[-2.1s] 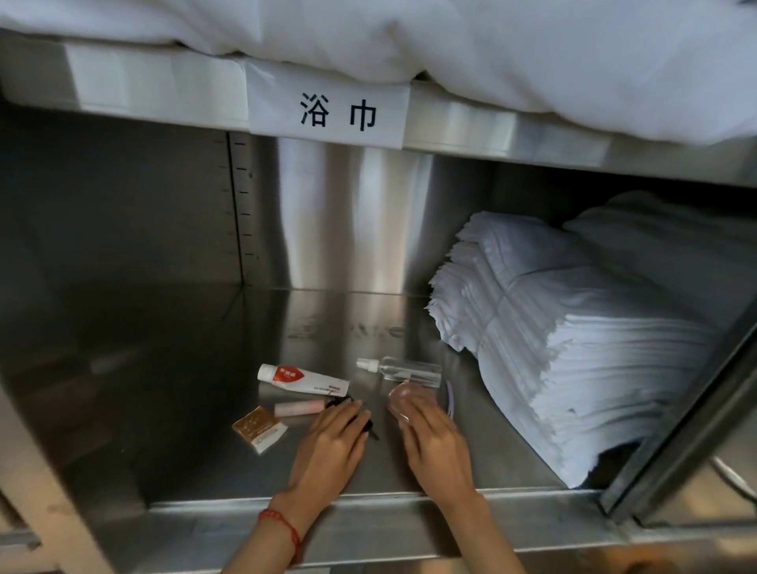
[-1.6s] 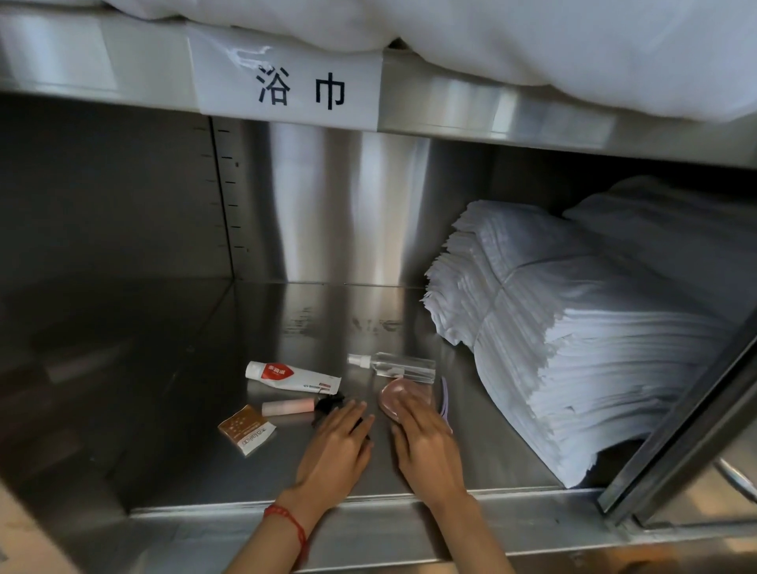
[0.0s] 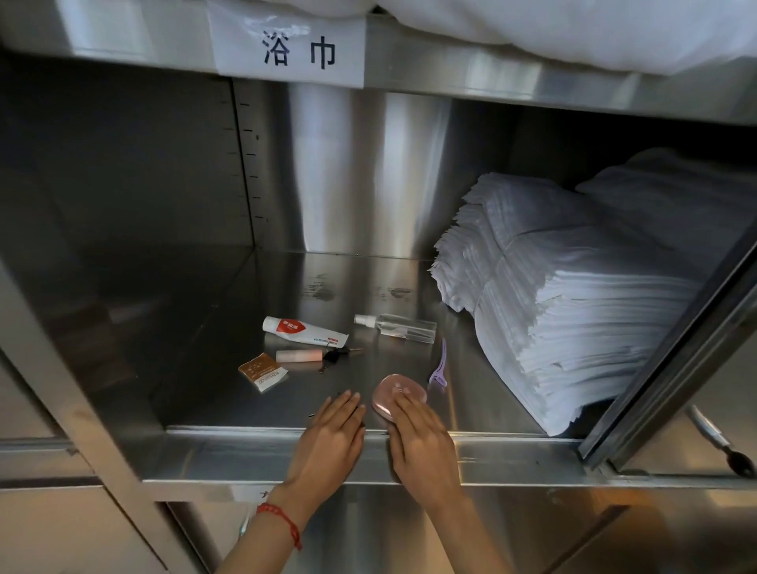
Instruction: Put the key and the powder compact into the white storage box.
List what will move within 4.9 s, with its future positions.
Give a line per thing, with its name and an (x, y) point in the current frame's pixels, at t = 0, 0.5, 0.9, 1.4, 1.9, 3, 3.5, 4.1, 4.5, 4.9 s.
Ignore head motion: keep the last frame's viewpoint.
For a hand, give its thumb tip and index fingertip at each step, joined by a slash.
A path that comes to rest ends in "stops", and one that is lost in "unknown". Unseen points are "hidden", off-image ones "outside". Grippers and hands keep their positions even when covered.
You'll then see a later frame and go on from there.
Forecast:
black-headed keys: hidden hidden (360, 420) (359, 440) (358, 440) hidden hidden hidden hidden hidden
pink powder compact: (399, 398) (401, 403) (399, 403) (398, 411) (397, 412) (450, 469) (558, 527) outside outside outside
left hand: (358, 447)/(359, 416) (353, 450)/(354, 413) (353, 459)/(354, 419) (343, 490)/(355, 442) (336, 494)/(353, 442) (373, 469)/(401, 455) (477, 505)/(507, 494) outside outside outside
right hand: (395, 440)/(391, 404) (399, 449)/(394, 408) (397, 443)/(393, 403) (401, 438)/(392, 410) (406, 433)/(391, 408) (464, 491)/(448, 462) (578, 554)/(561, 513) outside outside outside

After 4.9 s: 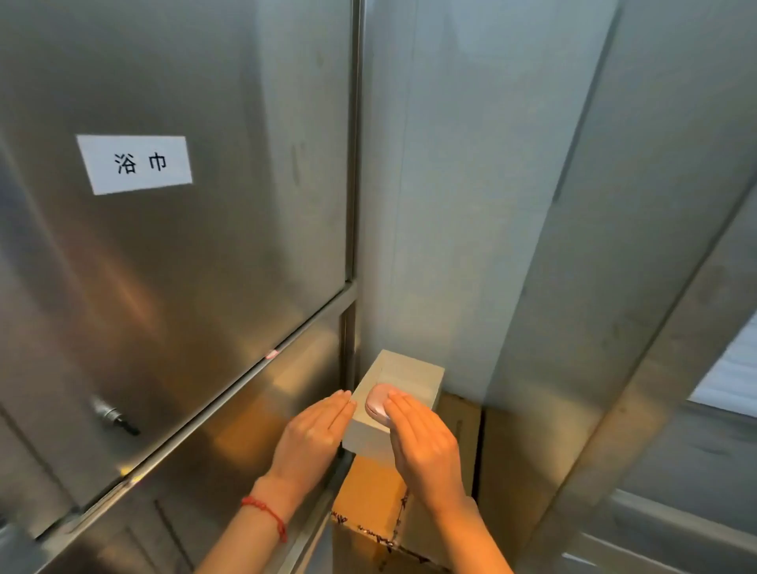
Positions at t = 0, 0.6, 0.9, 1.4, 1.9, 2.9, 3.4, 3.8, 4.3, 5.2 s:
pink powder compact: (383, 404) (398, 377) (400, 371) (406, 350) (415, 361) (413, 394) (412, 403) (408, 413) (409, 415) (412, 407)
left hand: (336, 460)/(353, 417) (356, 416)/(372, 377) (359, 408)/(375, 372) (376, 385)/(385, 349) (383, 381)/(395, 349) (383, 404)/(397, 385) (387, 415)/(398, 394) (385, 426)/(395, 405) stops
right hand: (386, 425)/(386, 401) (389, 373)/(395, 369) (391, 363)/(398, 360) (406, 346)/(408, 336) (414, 372)/(415, 348) (414, 403)/(413, 382) (409, 409)/(410, 389) (399, 422)/(404, 403) (396, 429)/(404, 406) (401, 408)/(405, 398)

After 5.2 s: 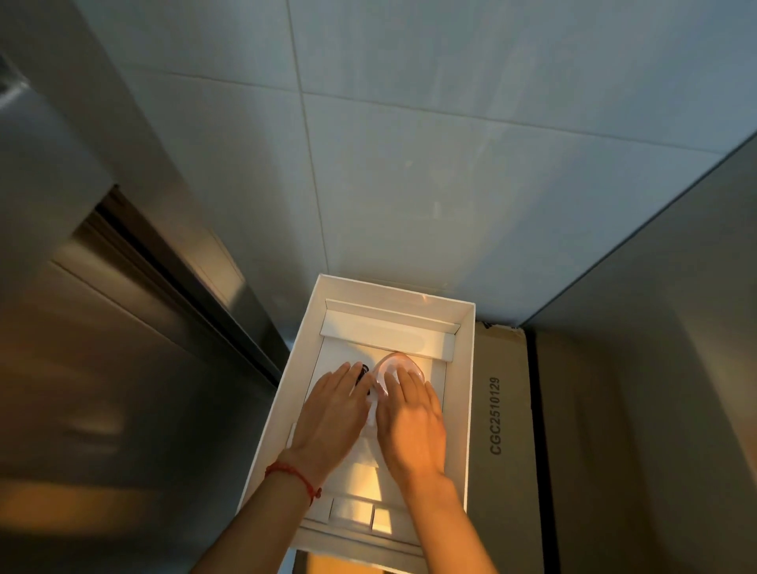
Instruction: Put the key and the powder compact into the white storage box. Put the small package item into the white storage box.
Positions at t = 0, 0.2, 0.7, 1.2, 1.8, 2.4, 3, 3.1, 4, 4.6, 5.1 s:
left hand: (362, 443)/(364, 398) (368, 437)/(364, 394) (353, 468)/(342, 419) (306, 514)/(294, 423) outside unknown
right hand: (383, 410)/(386, 381) (386, 414)/(392, 379) (380, 398)/(387, 354) (326, 511)/(343, 421) unknown

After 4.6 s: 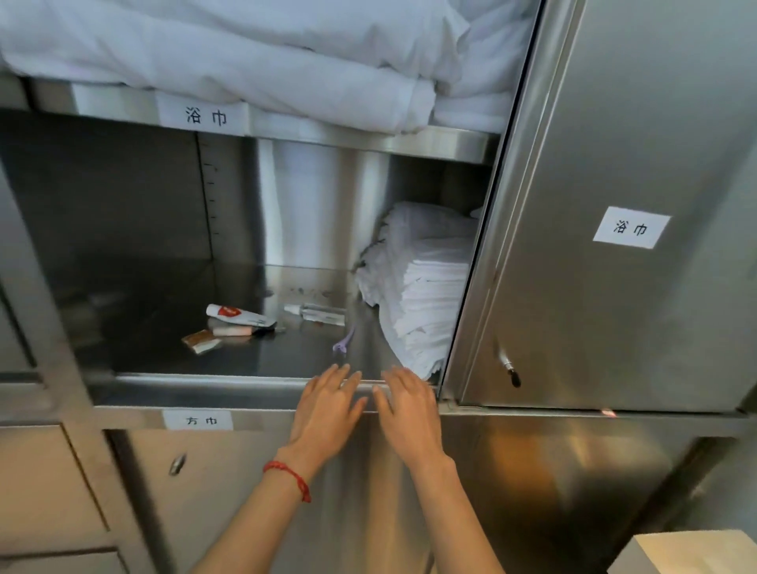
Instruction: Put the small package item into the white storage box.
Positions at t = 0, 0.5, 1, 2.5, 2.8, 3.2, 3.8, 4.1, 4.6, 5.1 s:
small brown and white packet: (201, 342) (201, 342) (201, 342) (199, 338) (197, 339) (181, 344) (173, 354) (172, 356) (185, 365) (192, 372)
pink cosmetic tube: (232, 331) (232, 331) (232, 331) (224, 331) (222, 332) (211, 336) (210, 342) (210, 344) (212, 346) (215, 349)
left hand: (364, 390)/(361, 358) (314, 357)/(306, 331) (276, 355)/(263, 332) (214, 342)/(210, 320) (212, 343)/(207, 320) (196, 347)/(191, 326) (186, 356)/(182, 334) (186, 357)/(180, 335) (194, 404)/(193, 375) (186, 431)/(197, 386)
right hand: (377, 382)/(381, 361) (322, 351)/(324, 335) (285, 345)/(285, 330) (226, 353)/(223, 331) (226, 347)/(224, 328) (215, 343)/(210, 326) (218, 352)/(210, 333) stops

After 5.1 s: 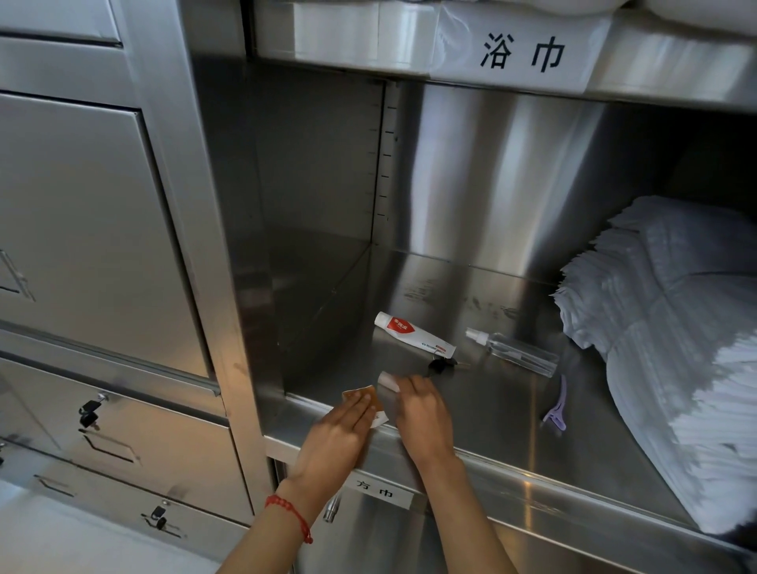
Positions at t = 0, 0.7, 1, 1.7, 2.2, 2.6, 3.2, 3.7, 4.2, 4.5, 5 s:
small brown and white packet: (364, 407) (392, 402) (428, 408) (613, 513) outside outside outside outside outside outside outside
pink cosmetic tube: (390, 382) (423, 385) (457, 391) (639, 492) outside outside hidden hidden hidden hidden hidden
left hand: (355, 489)/(370, 430) (371, 457)/(388, 409) (399, 461)/(421, 414) (575, 507)/(604, 497) outside outside outside outside outside outside outside
right hand: (398, 392)/(388, 361) (439, 423)/(432, 388) (476, 432)/(466, 395) (665, 559)/(663, 510) outside outside unknown

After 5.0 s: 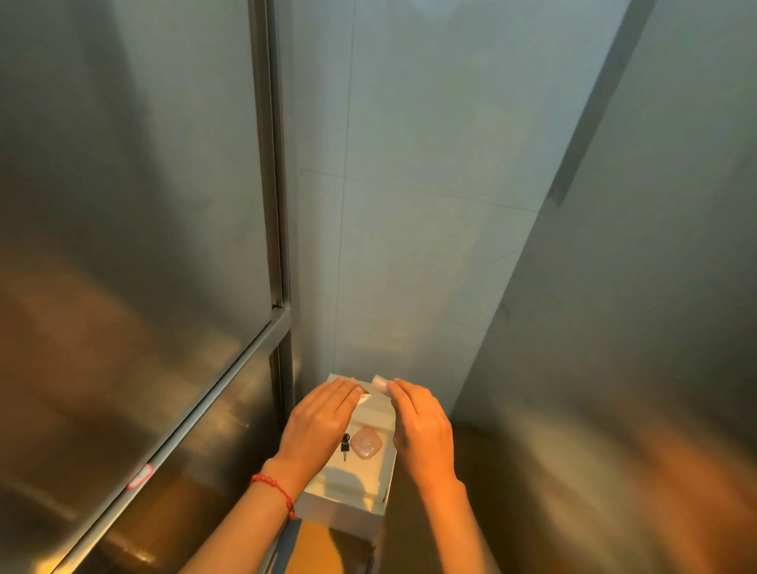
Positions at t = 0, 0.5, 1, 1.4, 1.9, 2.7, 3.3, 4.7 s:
small brown and white packet: (360, 395) (357, 383) (350, 388) (351, 404) (348, 426) (344, 444) hidden hidden
pink cosmetic tube: (381, 383) (376, 377) (365, 387) (362, 401) (358, 423) (354, 445) (348, 457) hidden
left hand: (354, 445)/(357, 396) (342, 425)/(353, 385) (341, 403)/(346, 387) (340, 435)/(350, 407) (334, 452)/(347, 425) (338, 472)/(343, 447) (332, 484)/(341, 456) (341, 458)/(345, 429)
right hand: (394, 431)/(391, 392) (387, 419)/(384, 383) (371, 422)/(372, 391) (376, 432)/(369, 402) (368, 456)/(364, 426) (351, 482)/(353, 456) (345, 489)/(351, 457) (359, 432)/(367, 414)

